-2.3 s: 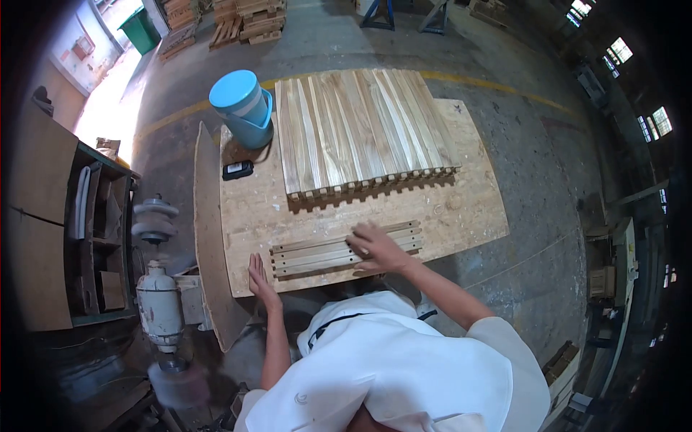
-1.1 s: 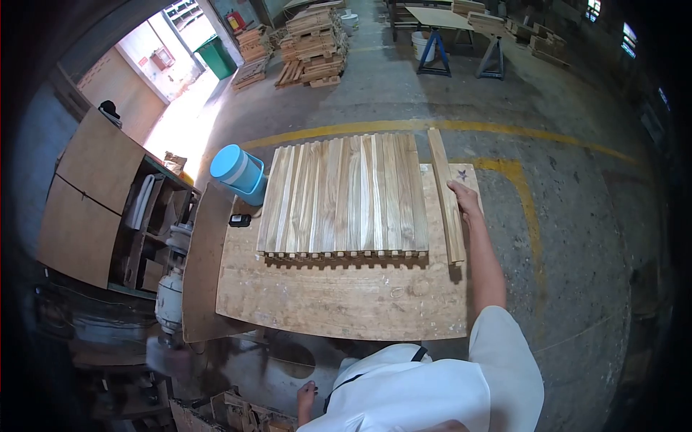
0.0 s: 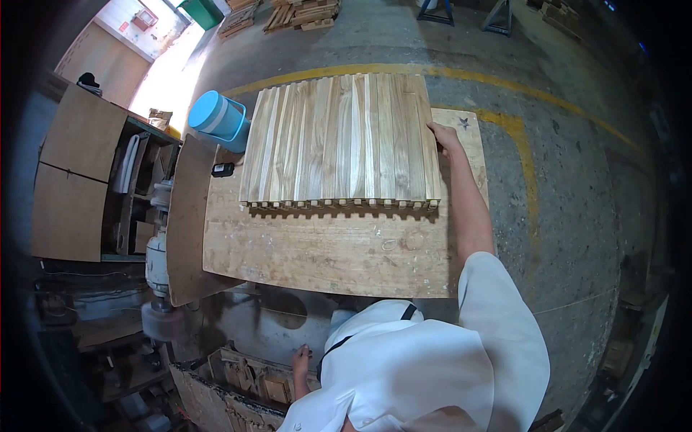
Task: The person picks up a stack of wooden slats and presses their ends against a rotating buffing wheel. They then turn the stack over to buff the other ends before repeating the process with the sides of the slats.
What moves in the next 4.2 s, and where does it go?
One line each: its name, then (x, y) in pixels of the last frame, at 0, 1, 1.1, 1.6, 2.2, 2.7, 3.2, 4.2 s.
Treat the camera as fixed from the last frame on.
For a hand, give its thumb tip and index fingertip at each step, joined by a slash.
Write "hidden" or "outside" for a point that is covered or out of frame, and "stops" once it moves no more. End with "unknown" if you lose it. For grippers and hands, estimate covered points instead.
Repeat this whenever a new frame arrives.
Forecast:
left hand: (307, 345)/(307, 345) (315, 344)/(315, 343) (317, 343)/(316, 343) (328, 348)/(328, 347) (332, 333)/(330, 330) (333, 333)/(331, 331) (332, 334)/(332, 333) (253, 400)/(258, 387)
right hand: (426, 121)/(424, 126) (425, 122)/(422, 127) (426, 124)/(423, 130) (436, 214)/(440, 203) (427, 213)/(434, 212) (429, 213)/(438, 199) (429, 207)/(439, 189) (297, 328)/(294, 322)

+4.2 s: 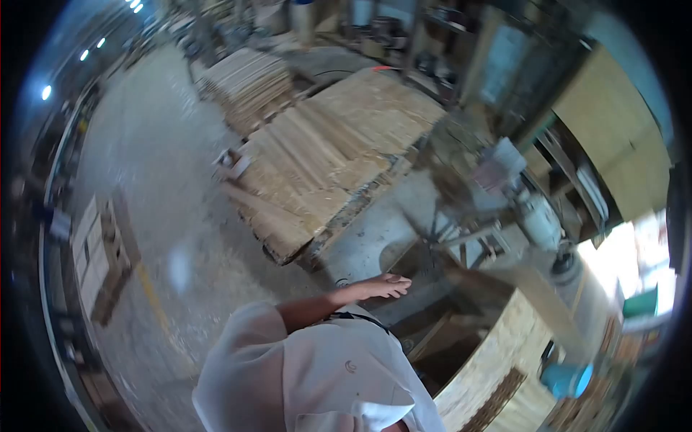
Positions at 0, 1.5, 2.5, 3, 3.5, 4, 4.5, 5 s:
left hand: (408, 282)/(409, 282) (351, 130)/(334, 128) (386, 128)/(379, 129) (361, 134)/(352, 139) (364, 134)/(360, 140) (376, 129)/(366, 132) (379, 134)/(360, 124) (387, 124)/(366, 112)
right hand: (422, 351)/(425, 345) (382, 128)/(383, 134) (394, 136)/(396, 136) (363, 144)/(366, 141) (376, 140)/(379, 136) (388, 143)/(393, 139) (389, 144)/(393, 143) (409, 147)/(410, 146)

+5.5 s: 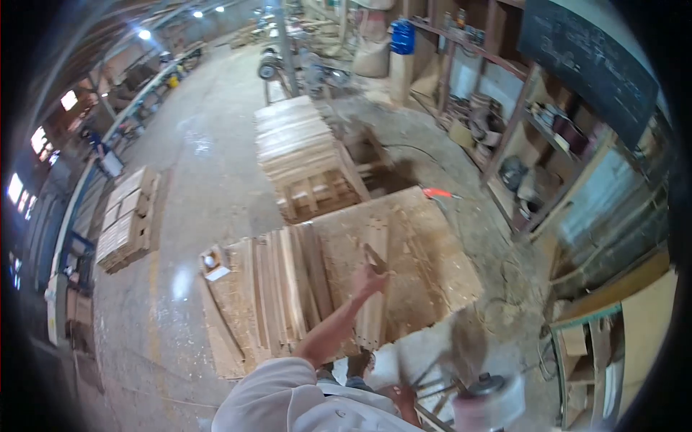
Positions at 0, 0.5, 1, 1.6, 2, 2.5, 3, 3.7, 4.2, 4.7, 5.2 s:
bundle of drilled wooden slats: (374, 275) (359, 265) (363, 288) (451, 426) outside outside outside (487, 424) (466, 429) (473, 425) (463, 430)
left hand: (389, 275)/(362, 249) (369, 295)/(340, 263) (351, 303)/(365, 284) (464, 407)/(475, 421) outside outside outside outside outside/(505, 429) outside/(506, 423) outside/(495, 429)
right hand: (388, 388)/(394, 389) (383, 385)/(388, 384) (382, 383)/(391, 365) outside outside outside outside outside outside outside outside

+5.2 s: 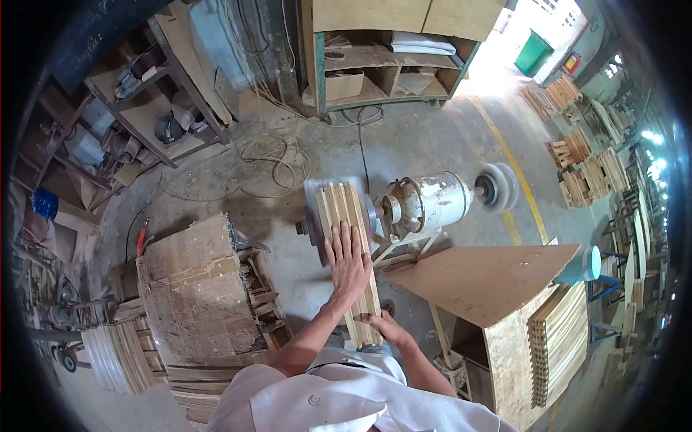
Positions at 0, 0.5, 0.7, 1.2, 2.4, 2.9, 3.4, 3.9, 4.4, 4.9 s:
bundle of drilled wooden slats: (350, 264) (345, 233) (353, 261) (346, 244) (349, 242) (350, 252) (350, 253) (353, 261) (355, 253) (349, 252)
left hand: (365, 256)/(353, 229) (370, 205)/(357, 182) unknown
right hand: (365, 319)/(357, 318) (363, 272)/(339, 277) (372, 304)/(347, 306) (361, 292)/(351, 290) (368, 283)/(345, 287) (364, 298)/(353, 299) (366, 300)/(357, 301) (368, 311)/(353, 313) (374, 295)/(352, 300) (361, 299)/(350, 299)

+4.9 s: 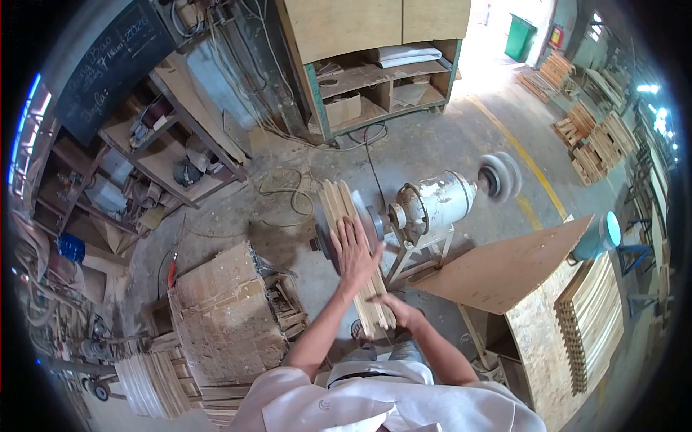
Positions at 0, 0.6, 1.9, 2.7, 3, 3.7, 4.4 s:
bundle of drilled wooden slats: (356, 257) (363, 270) (350, 216) (321, 254) (352, 266) (356, 281) (358, 278)
left hand: (382, 243)/(354, 217) (388, 283)/(383, 248) (398, 289)/(362, 230) (345, 274)/(317, 258) (363, 274)/(333, 268) (356, 289)/(345, 279) (361, 298)/(379, 292)
right hand: (373, 300)/(364, 302) (384, 316)/(378, 314) (447, 299)/(409, 274) (371, 332)/(393, 287) (372, 342)/(371, 327) (373, 334)/(364, 333) (378, 330)/(369, 334)

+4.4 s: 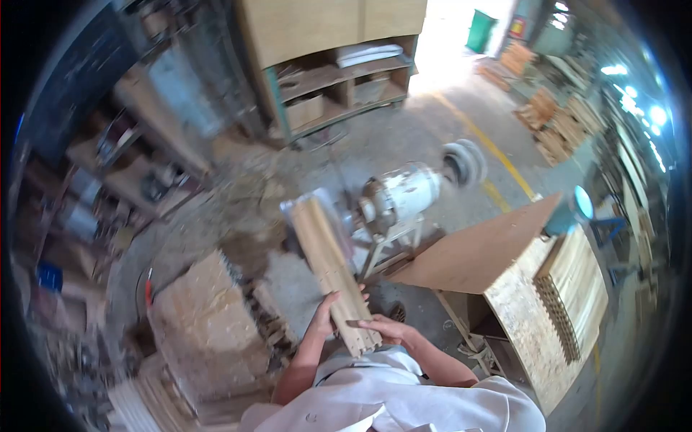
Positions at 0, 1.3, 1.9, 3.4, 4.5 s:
bundle of drilled wooden slats: (333, 273) (329, 237) (310, 235) (322, 273) (333, 270)
left hand: (338, 292)/(356, 285) (338, 203)/(316, 189) (327, 207)/(305, 192) unknown
right hand: (360, 323)/(351, 329) (353, 266)/(338, 274) (332, 265)/(316, 273) (348, 316)/(340, 314) (366, 308)/(339, 315)

